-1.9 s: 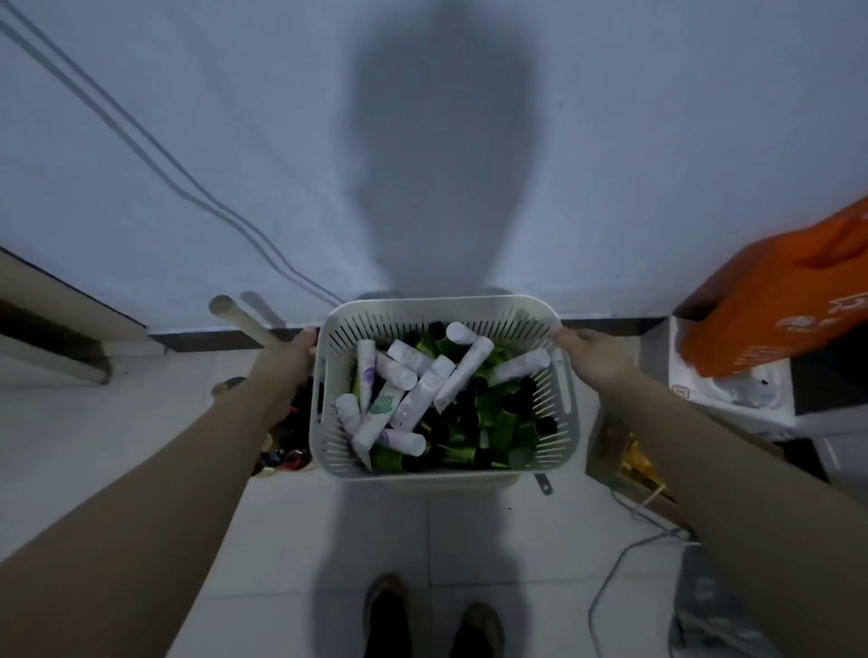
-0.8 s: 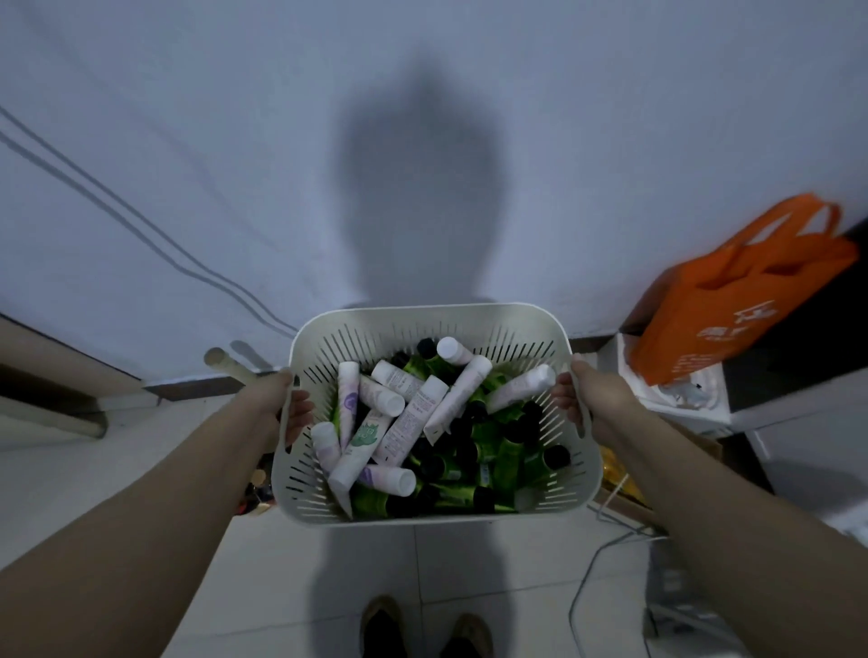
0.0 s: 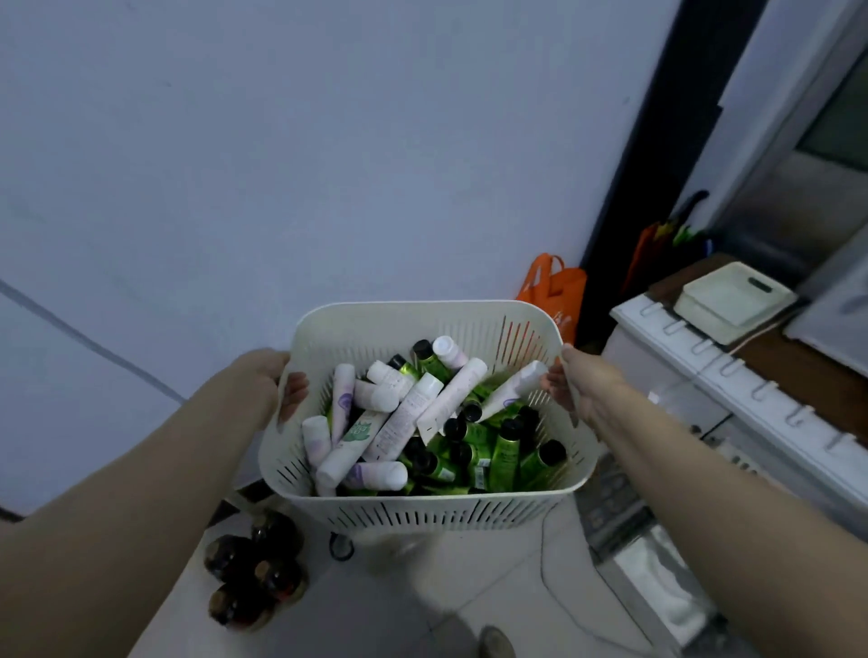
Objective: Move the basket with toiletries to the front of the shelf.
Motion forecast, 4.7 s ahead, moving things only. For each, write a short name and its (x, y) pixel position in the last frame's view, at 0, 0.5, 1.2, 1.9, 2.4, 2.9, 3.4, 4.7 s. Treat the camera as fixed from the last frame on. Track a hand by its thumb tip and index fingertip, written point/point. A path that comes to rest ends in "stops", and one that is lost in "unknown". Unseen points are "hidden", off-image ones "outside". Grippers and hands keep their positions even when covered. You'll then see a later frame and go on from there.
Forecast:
white slotted plastic basket: (429, 415) (566, 513) outside hidden hidden hidden hidden hidden
left hand: (296, 358)/(303, 378) (421, 394)/(430, 418) (796, 497)/(810, 537) outside unknown
right hand: (563, 346)/(551, 369) (760, 480)/(736, 507) outside unknown

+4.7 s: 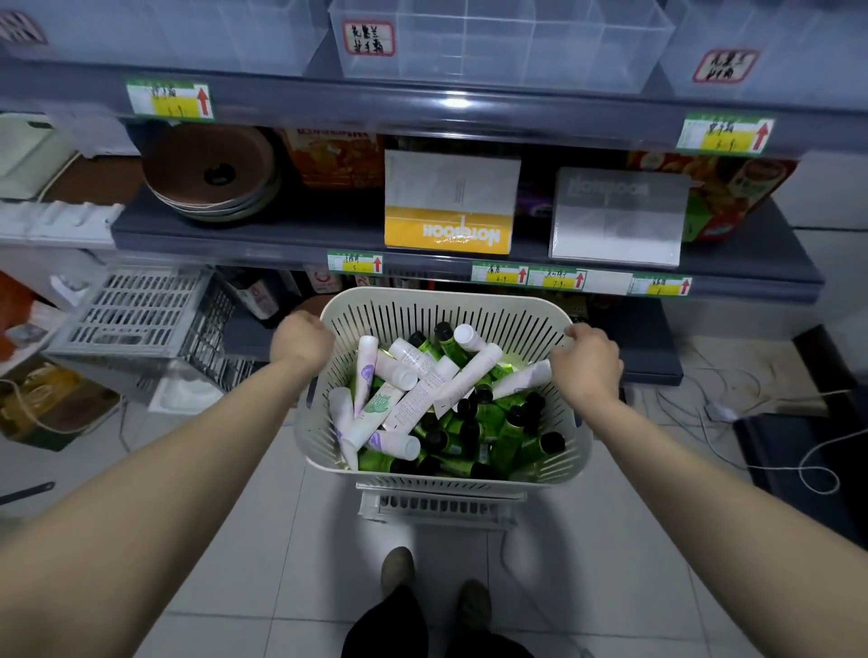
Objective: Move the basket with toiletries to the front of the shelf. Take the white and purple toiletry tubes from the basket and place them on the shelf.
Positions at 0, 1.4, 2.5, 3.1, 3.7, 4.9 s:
white tube with fine print: (422, 396) (443, 348) outside outside outside hidden
white tube with purple label: (468, 377) (508, 329) outside outside outside outside
left hand: (324, 331)/(324, 335) (462, 346)/(447, 321) outside outside outside (400, 328)/(405, 322)
right hand: (563, 344)/(568, 326) (533, 333)/(536, 320) outside outside outside (471, 317)/(476, 318)

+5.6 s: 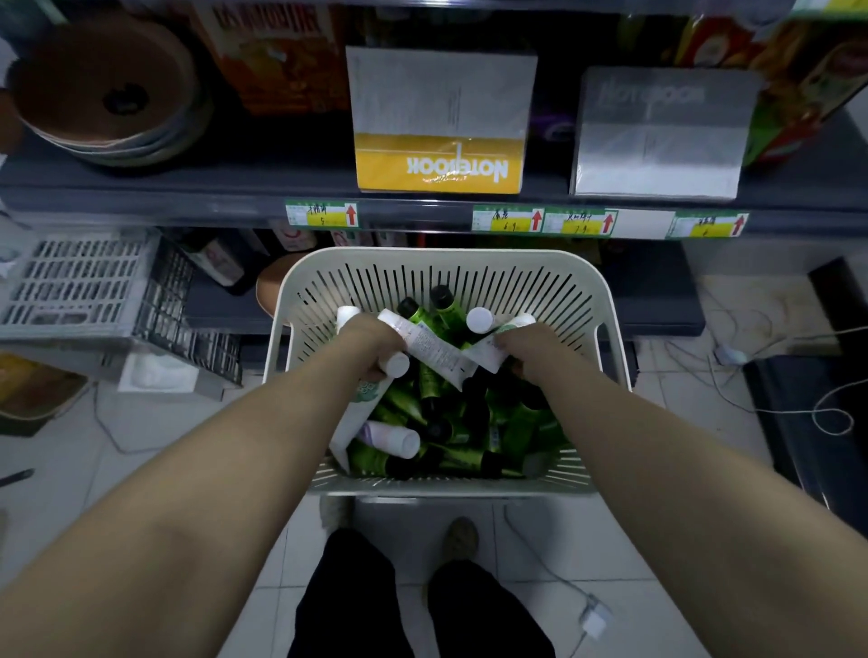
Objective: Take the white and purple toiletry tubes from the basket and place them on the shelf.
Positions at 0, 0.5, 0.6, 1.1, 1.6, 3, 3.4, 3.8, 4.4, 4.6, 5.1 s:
white tube with green leaf label: (355, 344) (346, 335) (351, 308) outside hidden outside stops
white tube with green leaf label: (498, 345) (517, 309) (512, 285) outside hidden outside stops
white tube with pale green edge: (429, 349) (429, 349) (429, 349) (429, 349) (429, 349) (429, 349) (429, 349) (429, 349) (437, 354) (440, 359) (429, 369)
white tube with purple label: (480, 320) (480, 320) (480, 320) (480, 320) (480, 320) (480, 320) (480, 320) (480, 320) (479, 321) (481, 326) (505, 334)
right hand: (497, 343)/(510, 339) (525, 302)/(538, 301) (523, 271)/(542, 266) outside unknown

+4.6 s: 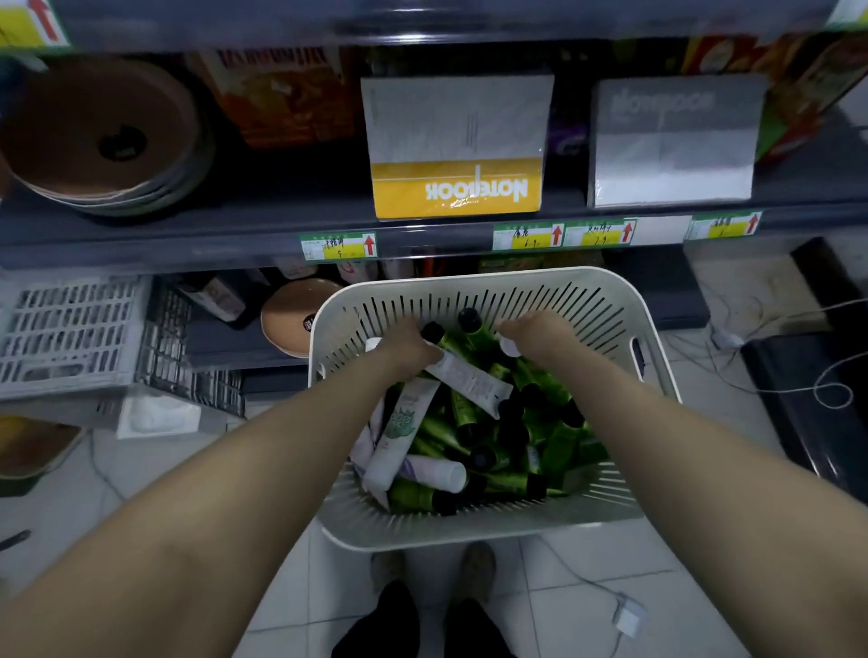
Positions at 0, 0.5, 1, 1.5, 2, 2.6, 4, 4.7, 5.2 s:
white tube with pale green edge: (468, 381) (463, 395) (437, 254) hidden outside outside hidden hidden outside
white tube with purple label: (509, 345) (543, 355) (529, 59) hidden outside outside hidden hidden outside
white tube with purple label: (362, 449) (362, 449) (362, 449) (362, 449) (362, 449) (362, 449) (362, 449) (367, 468) (381, 433)
white tube with green leaf label: (400, 433) (400, 433) (400, 433) (400, 433) (400, 433) (400, 433) (400, 433) (398, 428) (443, 348)
left hand: (440, 356)/(430, 340) (448, 394)/(420, 379) (388, 321)/(368, 313) unknown
right hand: (514, 333)/(522, 305) (559, 346)/(551, 343) (573, 19)/(532, 45) unknown

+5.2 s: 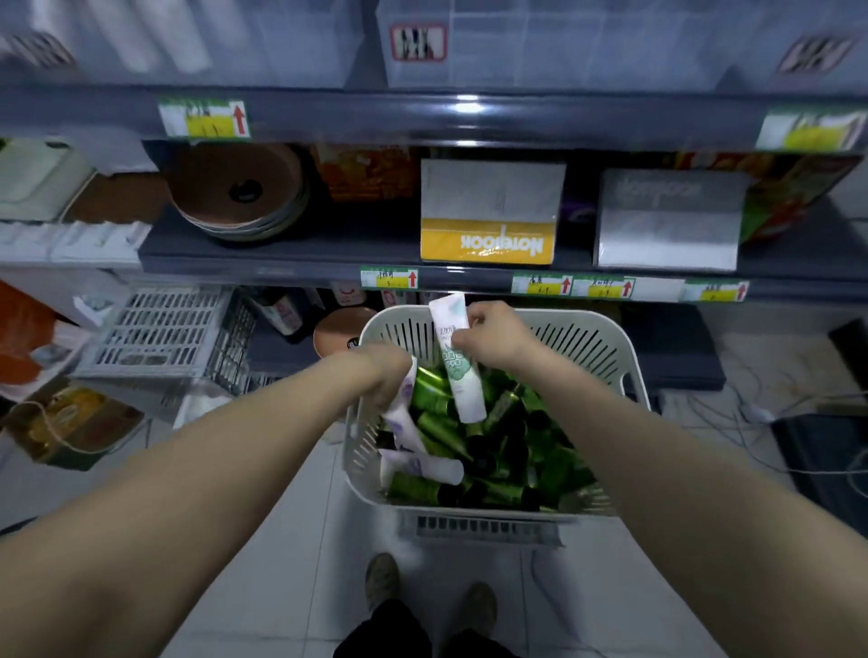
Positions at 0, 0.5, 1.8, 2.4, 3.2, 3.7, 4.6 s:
white tube with purple label: (403, 426) (399, 148) outside (244, 3) stops
white tube with green leaf label: (458, 357) outside outside outside stops
white tube with purple label: (406, 384) (406, 384) (406, 384) (406, 384) (406, 384) (402, 385) (415, 366)
white tube with purple label: (422, 467) (422, 467) (422, 467) (422, 467) (422, 467) (419, 463) (491, 380)
left hand: (386, 407)/(382, 397) (344, 194)/(364, 183) outside outside (411, 363)/(415, 358) (403, 419)/(397, 412) (403, 344)/(401, 347)
right hand: (454, 340)/(459, 344) outside outside outside (449, 381)/(449, 389) (426, 459)/(444, 464) (503, 372)/(501, 383)

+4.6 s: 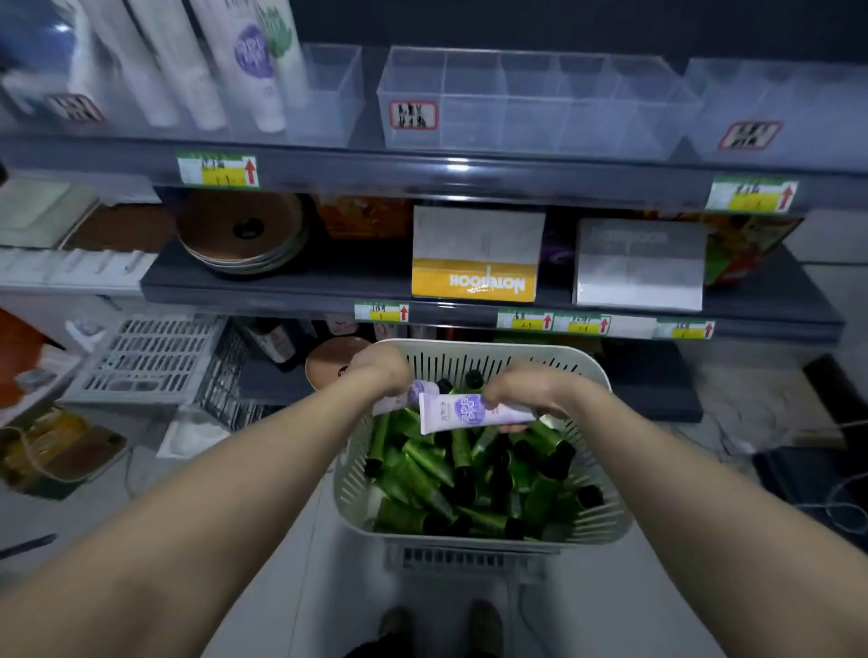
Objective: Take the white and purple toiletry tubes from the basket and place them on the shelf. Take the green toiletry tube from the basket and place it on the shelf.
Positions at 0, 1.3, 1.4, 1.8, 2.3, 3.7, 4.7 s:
white tube with purple label: (404, 396) outside outside (278, 37) (291, 41) stops
white tube with purple label: (475, 411) outside outside (322, 6) stops
green tube with black cap: hidden hidden hidden hidden hidden (458, 404) (475, 348)
green tube with black cap: hidden hidden hidden hidden hidden (483, 397) (520, 286)
left hand: (393, 375)/(391, 378) outside outside outside outside (455, 399)/(444, 404) (457, 347)/(464, 354)
right hand: (487, 403)/(485, 414) outside outside (333, 29)/(330, 23) outside (481, 378)/(480, 392) (535, 307)/(508, 301)

